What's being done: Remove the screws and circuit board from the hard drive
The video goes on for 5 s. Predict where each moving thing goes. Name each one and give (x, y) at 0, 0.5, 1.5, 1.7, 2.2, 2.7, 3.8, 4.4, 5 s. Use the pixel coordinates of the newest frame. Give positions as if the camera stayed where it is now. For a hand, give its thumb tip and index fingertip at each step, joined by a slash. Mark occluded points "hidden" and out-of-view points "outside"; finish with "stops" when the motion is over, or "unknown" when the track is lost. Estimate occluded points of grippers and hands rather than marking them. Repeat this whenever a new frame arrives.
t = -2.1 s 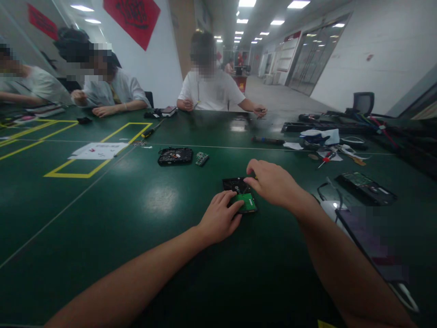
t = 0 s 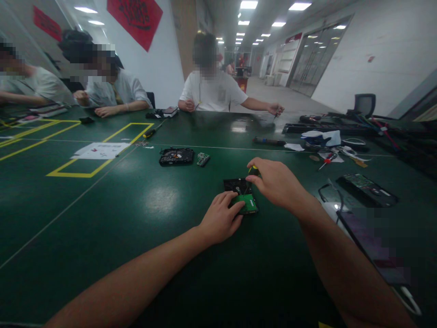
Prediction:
yellow and black screwdriver: (252, 172) (249, 173) (250, 175) (249, 176) (250, 177) (250, 177) (249, 178) (243, 175) (246, 178)
right hand: (250, 175)/(249, 167) (252, 175)/(246, 170) (250, 173)/(252, 170) (256, 175)/(244, 167) (247, 170)/(253, 175) (248, 169)/(248, 166) (245, 169)/(245, 170) (242, 164)/(238, 169) (244, 168)/(240, 175)

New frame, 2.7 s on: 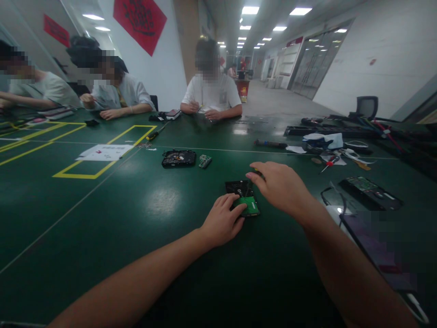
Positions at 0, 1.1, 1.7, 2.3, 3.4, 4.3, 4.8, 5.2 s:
right hand: (251, 172)/(250, 169) (247, 172)/(247, 173) (244, 167)/(240, 172) (246, 172)/(242, 178) (247, 172)/(248, 178) (248, 173)/(244, 179) (249, 176)/(245, 181) (246, 178)/(247, 177)

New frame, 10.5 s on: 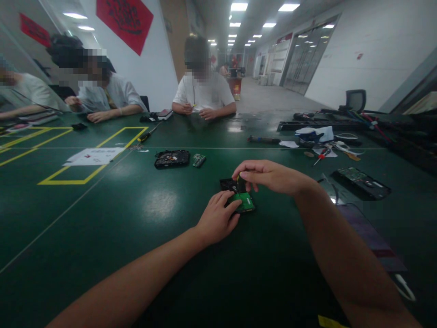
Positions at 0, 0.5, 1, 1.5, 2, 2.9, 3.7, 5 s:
right hand: (240, 175)/(234, 179) (238, 175)/(243, 175) (246, 167)/(238, 165) (244, 171)/(238, 167) (244, 170)/(243, 167) (242, 171)/(243, 169) (248, 170)/(238, 169) (244, 170)/(238, 170)

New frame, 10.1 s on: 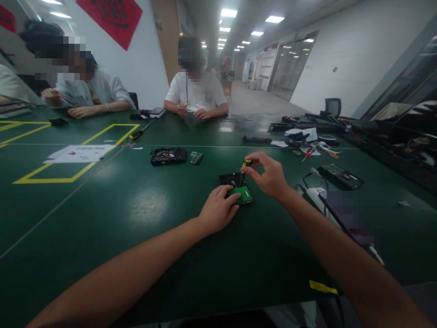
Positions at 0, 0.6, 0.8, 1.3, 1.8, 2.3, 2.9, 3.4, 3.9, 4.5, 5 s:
right hand: (243, 169)/(246, 160) (243, 173)/(248, 156) (245, 174)/(249, 154) (248, 168)/(247, 156) (247, 156)/(249, 160) (238, 156)/(244, 157) (238, 160)/(241, 161) (239, 160)/(243, 158) (244, 162)/(248, 161) (245, 163)/(249, 162) (251, 160)/(248, 161)

